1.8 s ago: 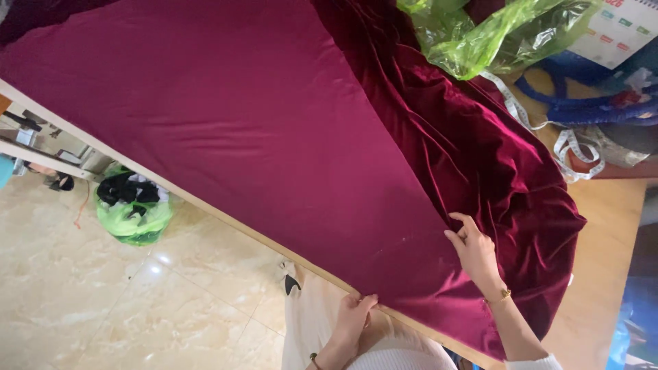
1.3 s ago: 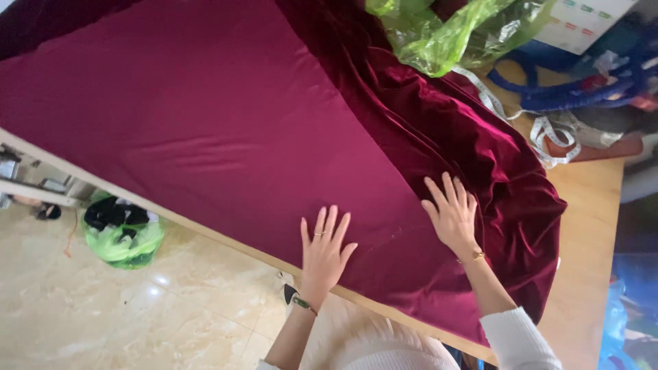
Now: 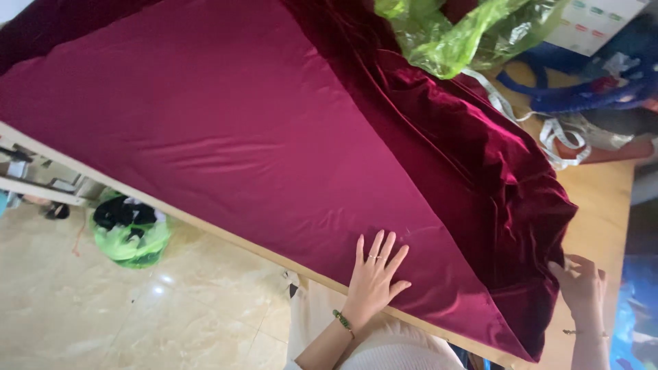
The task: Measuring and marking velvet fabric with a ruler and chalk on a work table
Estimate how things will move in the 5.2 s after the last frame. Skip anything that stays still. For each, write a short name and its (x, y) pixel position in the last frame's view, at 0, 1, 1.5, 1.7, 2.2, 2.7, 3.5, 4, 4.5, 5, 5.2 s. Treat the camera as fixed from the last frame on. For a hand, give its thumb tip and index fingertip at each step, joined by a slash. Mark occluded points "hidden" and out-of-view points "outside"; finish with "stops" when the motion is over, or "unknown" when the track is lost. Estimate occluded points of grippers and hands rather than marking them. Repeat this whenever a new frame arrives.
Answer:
white tailor's chalk: (578, 263) (595, 263) (484, 226) (452, 233) (368, 190) (288, 149) (271, 47) outside outside (427, 24) (401, 143)
burgundy velvet fabric: (288, 144) (276, 125) stops
left hand: (410, 284)/(407, 246) (280, 285)/(281, 251) (304, 230)/(304, 197) (268, 167)/(253, 138) (124, 131)/(101, 121) (32, 97)/(3, 81) (130, 38)/(121, 13) (207, 27)/(209, 1) (201, 23)/outside (194, 29)/(194, 3) (201, 79)/(205, 51)
right hand: (553, 264)/(567, 258) (583, 286)/(592, 253) (482, 236)/(490, 242) (440, 235)/(445, 222) (443, 185)/(445, 186) (308, 157)/(312, 155) (287, 62)/(293, 63) outside outside (448, 32)/(437, 41) (415, 150)/(419, 155)

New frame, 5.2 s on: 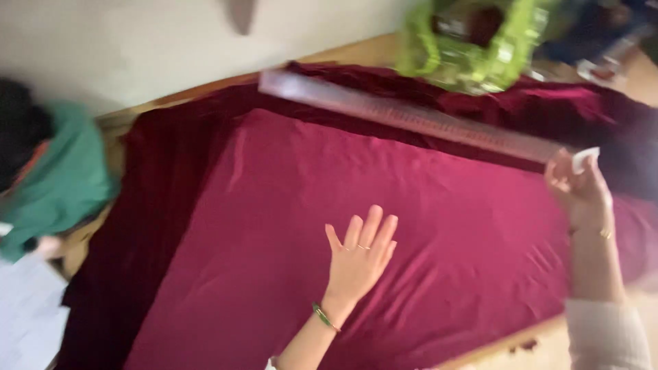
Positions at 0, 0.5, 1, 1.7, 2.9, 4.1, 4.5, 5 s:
white tailor's chalk: (585, 158) (628, 299) outside outside (636, 208) (598, 213) (628, 229) (602, 203)
long clear plastic ruler: (422, 121) (604, 358) (538, 333) (634, 311) (628, 284) (627, 293) (644, 289) (636, 285)
left hand: (391, 243)/(392, 218) (510, 361)/(506, 362) (530, 364)/(520, 363) (606, 326)/(585, 298) (589, 279)/(582, 252) (581, 277)/(570, 253) (598, 281)/(584, 257) (588, 276)/(583, 251)
right hand: (591, 155)/(586, 156) (631, 301)/(630, 296) outside outside (645, 210)/(630, 198) (605, 214)/(593, 204) (641, 229)/(618, 217) (610, 204)/(596, 195)

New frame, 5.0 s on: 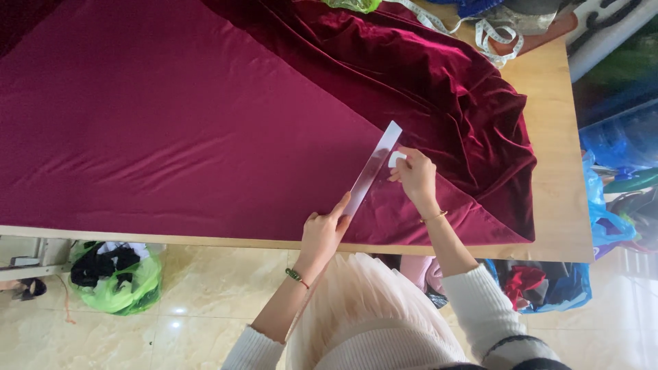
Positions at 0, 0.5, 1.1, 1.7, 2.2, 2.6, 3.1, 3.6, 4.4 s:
white tailor's chalk: (397, 159) (361, 224) (528, 223) (392, 183) (381, 176) (401, 153) (382, 186) (379, 173) (371, 191)
left hand: (348, 218)/(351, 193) (350, 218)/(350, 193) (329, 210)/(325, 189) (346, 206)/(352, 180) (343, 205)/(349, 180) (341, 207)/(347, 182) (345, 214)/(348, 189) (345, 214)/(347, 191) (347, 218)/(345, 194)
right hand: (399, 161)/(399, 152) (359, 232)/(356, 219) (531, 227)/(524, 231) (397, 182)/(394, 177) (379, 180)/(383, 171) (403, 153)/(406, 146) (387, 188)/(383, 178) (379, 175)/(378, 167) (374, 193)/(368, 185)

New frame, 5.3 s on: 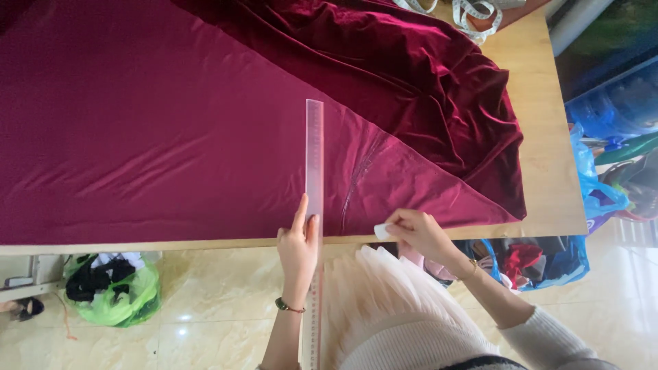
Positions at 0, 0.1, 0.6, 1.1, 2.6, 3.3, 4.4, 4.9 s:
white tailor's chalk: (382, 231) (371, 225) (350, 207) (409, 194) (361, 157) (391, 139) (354, 194) (356, 166)
long clear plastic ruler: (314, 226) (322, 228) (332, 232) (303, 221) (327, 184) (318, 177) (328, 197) (331, 203)
left hand: (316, 220)/(305, 199) (328, 222)/(318, 199) (336, 221)/(328, 199) (305, 220)/(295, 197) (338, 169)/(342, 143) (326, 165)/(327, 137) (338, 180)/(339, 154) (337, 186)/(334, 161)
right hand: (389, 230)/(385, 228) (374, 222)/(372, 222) (351, 212)/(346, 204) (416, 197)/(415, 190) (359, 161)/(366, 152) (388, 142)/(395, 131) (360, 196)/(353, 187) (358, 168)/(352, 160)

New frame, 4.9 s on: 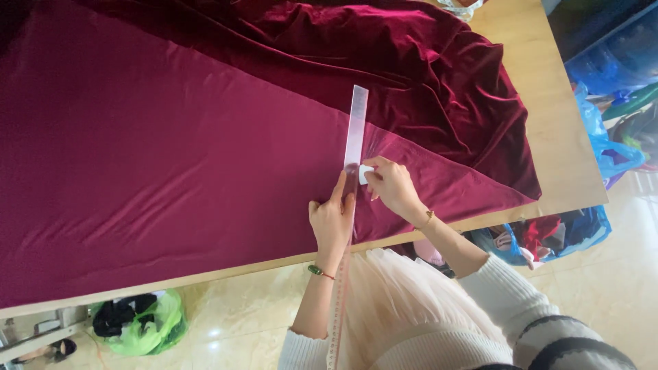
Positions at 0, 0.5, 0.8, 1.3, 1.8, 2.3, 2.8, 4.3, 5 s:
white tailor's chalk: (365, 174) (370, 237) (364, 198) (368, 256) (361, 224) (448, 171) (478, 170) (458, 140) (458, 140)
long clear plastic ruler: (345, 216) (348, 220) (348, 228) (348, 229) (347, 235) (313, 224) (242, 201) (228, 204) (228, 204)
burgundy velvet fabric: (226, 139) (226, 139) (226, 139) (226, 139) (226, 139) (226, 139) (226, 139) (254, 111) (241, 114)
left hand: (349, 197)/(342, 172) (352, 199)/(345, 174) (349, 211)/(339, 188) (351, 209)/(341, 186) (349, 217)/(337, 194) (313, 212)/(301, 187) (244, 176)/(235, 155) (362, 166)/(358, 137) (421, 191)/(401, 156)
right hand: (368, 176)/(360, 167) (375, 238)/(364, 228) (368, 201)/(358, 192) (370, 256)/(363, 254) (365, 230)/(357, 220) (455, 177)/(455, 173) (483, 174)/(487, 177) (528, 198)/(499, 172) (532, 186)/(533, 185)

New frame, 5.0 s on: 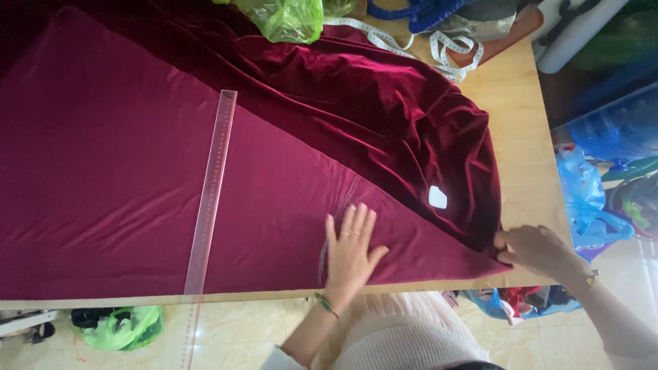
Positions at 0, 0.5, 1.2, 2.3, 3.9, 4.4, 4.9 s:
white measuring tape: (441, 50) (441, 50) (436, 50) (426, 41) (434, 104) (417, 99) (374, 128)
burgundy velvet fabric: (221, 154) (202, 182) stops
left hand: (388, 248)/(373, 211) (439, 283)/(448, 247) (412, 244)/(417, 231) (416, 271)/(420, 257) (313, 183)/(283, 164) (376, 200)/(369, 193) (290, 239)/(292, 236)
right hand: (502, 256)/(504, 255) (435, 125)/(428, 117) (376, 58)/(382, 45) (377, 8)/(379, 11) (459, 67)/(438, 63) outside outside

